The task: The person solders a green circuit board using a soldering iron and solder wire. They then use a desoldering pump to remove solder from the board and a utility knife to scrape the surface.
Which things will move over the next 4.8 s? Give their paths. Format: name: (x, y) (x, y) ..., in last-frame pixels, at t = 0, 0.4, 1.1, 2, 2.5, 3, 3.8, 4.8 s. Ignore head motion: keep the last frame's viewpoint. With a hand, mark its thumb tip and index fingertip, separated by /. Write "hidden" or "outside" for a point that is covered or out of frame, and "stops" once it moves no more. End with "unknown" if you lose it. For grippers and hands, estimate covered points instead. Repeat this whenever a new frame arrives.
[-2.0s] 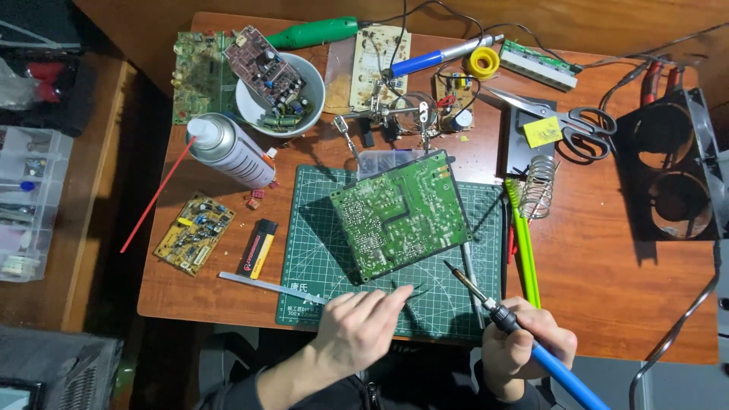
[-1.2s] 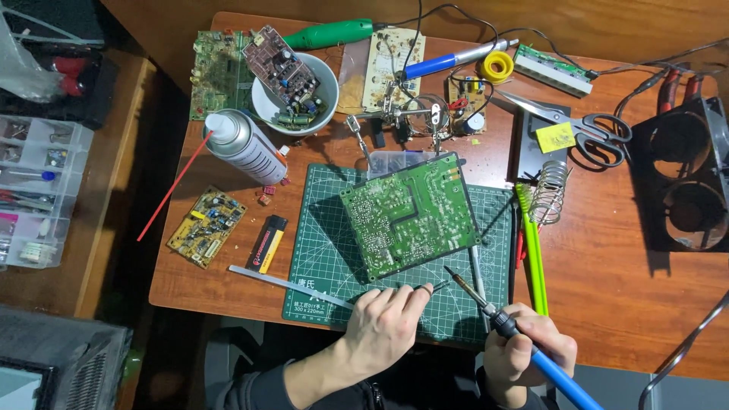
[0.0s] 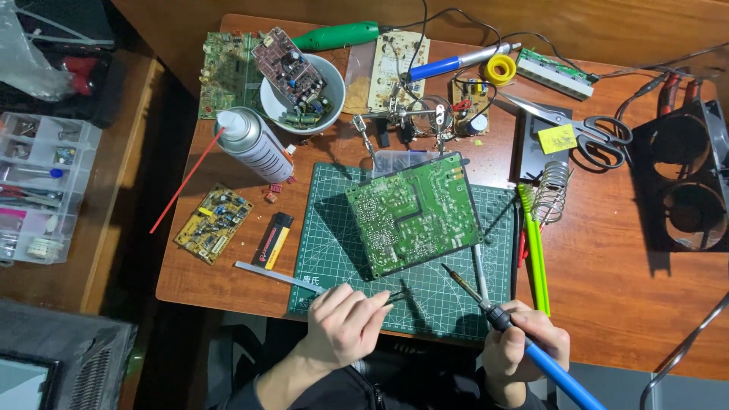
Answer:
blue-handled soldering iron: (516, 335) (499, 333) (450, 332) (444, 330) (442, 330) (442, 330) (446, 328) (450, 329)
black tweezers: (388, 298) (374, 294) (338, 276) (342, 272) (344, 275) stops
left hand: (390, 303)/(387, 295) (373, 299)/(368, 293) (349, 275)/(344, 272) (353, 277)/(348, 275) (357, 277)/(354, 277) stops
right hand: (519, 331)/(523, 319) (496, 325)/(499, 316) (436, 325)/(443, 318) (432, 324)/(438, 315) (431, 324)/(438, 315) (430, 325)/(438, 314) (436, 325)/(444, 314) (443, 325)/(449, 316)

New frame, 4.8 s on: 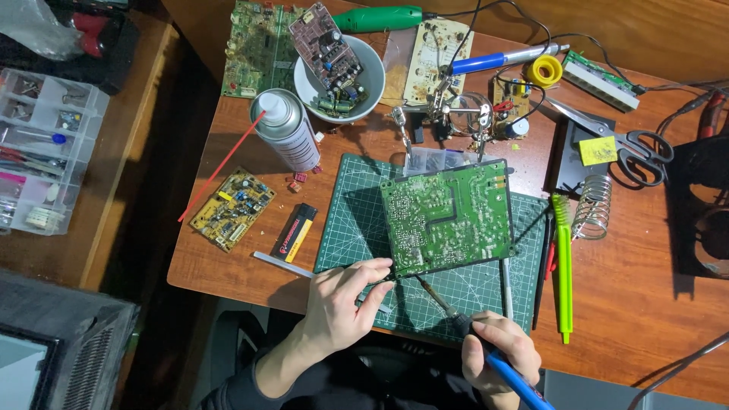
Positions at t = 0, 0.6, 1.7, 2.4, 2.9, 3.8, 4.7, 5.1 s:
blue-handled soldering iron: (478, 341) (481, 340) (482, 341) (484, 333) (486, 328) (480, 325) stops
black tweezers: (375, 280) (376, 281) (376, 282) (376, 262) (374, 260) stops
left hand: (391, 282)/(383, 278) (390, 284)/(383, 278) (387, 284)/(384, 276) (383, 268)/(385, 257) (381, 265)/(381, 255) stops
right hand: (472, 337)/(477, 327) (473, 337)/(480, 326) (476, 339)/(482, 328) (478, 331)/(487, 318) (480, 323)/(487, 314) (473, 323)/(479, 314) (472, 321)/(480, 311) (477, 323)/(485, 313)

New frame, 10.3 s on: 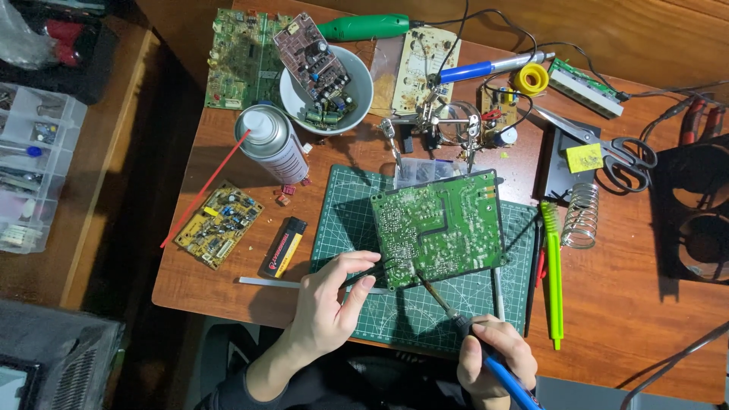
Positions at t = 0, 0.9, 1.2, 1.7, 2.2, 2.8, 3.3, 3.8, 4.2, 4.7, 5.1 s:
blue-handled soldering iron: (476, 338) (491, 355) (498, 349) (524, 343) (532, 337) (536, 343) (534, 341) (537, 346) (533, 344) stops
black tweezers: (366, 270) (363, 277) (368, 282) (404, 316) (424, 334) (422, 322) stops
left hand: (368, 278)/(371, 269) (368, 283)/(360, 293) (365, 291)/(348, 309) (407, 326)/(408, 318) (424, 336)/(417, 330) (426, 331)/(422, 322) (425, 330)/(422, 319) stops
right hand: (474, 337)/(479, 327) (484, 345)/(483, 341) (487, 340)/(488, 330) (510, 325)/(515, 315) (524, 320)/(528, 314) (531, 328)/(532, 323) (530, 328)/(531, 322) (535, 331)/(535, 325) (530, 331)/(533, 324) (525, 328)/(528, 322) (524, 329)/(526, 322)

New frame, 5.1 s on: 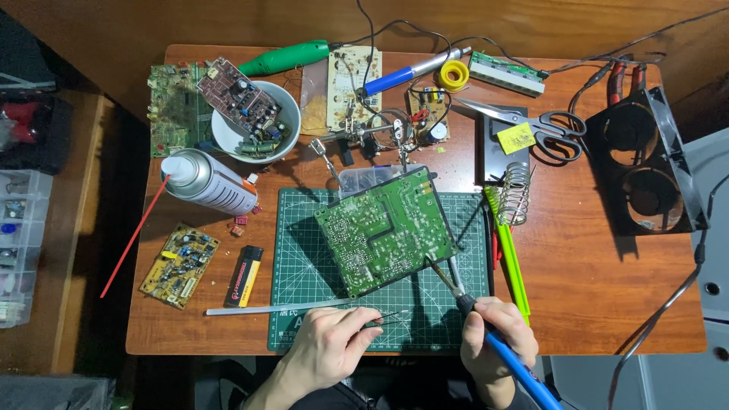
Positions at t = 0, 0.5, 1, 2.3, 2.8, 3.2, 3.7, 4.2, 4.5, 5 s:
right hand: (475, 314)/(479, 307) (480, 316)/(481, 314) (481, 321)/(483, 317) (477, 319)/(479, 316) (484, 320)/(486, 316) stops

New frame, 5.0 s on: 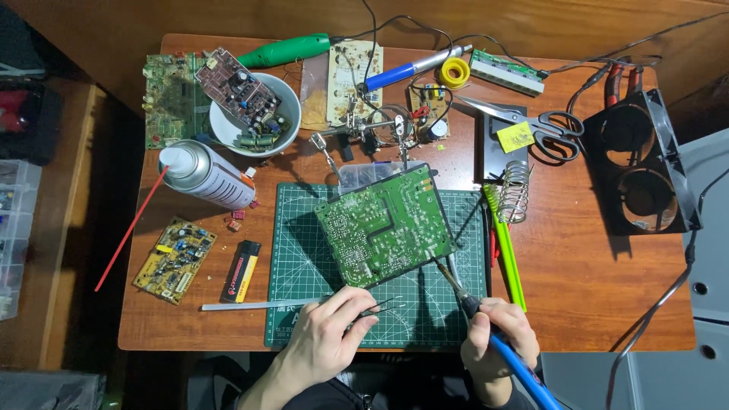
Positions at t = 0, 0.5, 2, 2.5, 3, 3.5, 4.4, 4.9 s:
blue-handled soldering iron: (489, 328) (487, 327) (494, 326) (495, 327) (497, 328) (498, 324) (498, 325) (504, 331)
right hand: (483, 314)/(485, 312) (480, 314)/(481, 310) (487, 313)/(492, 309) (488, 311)/(490, 307) (493, 312)/(495, 309) (493, 310)/(496, 302) (494, 309)/(497, 303) (501, 314)/(504, 313)

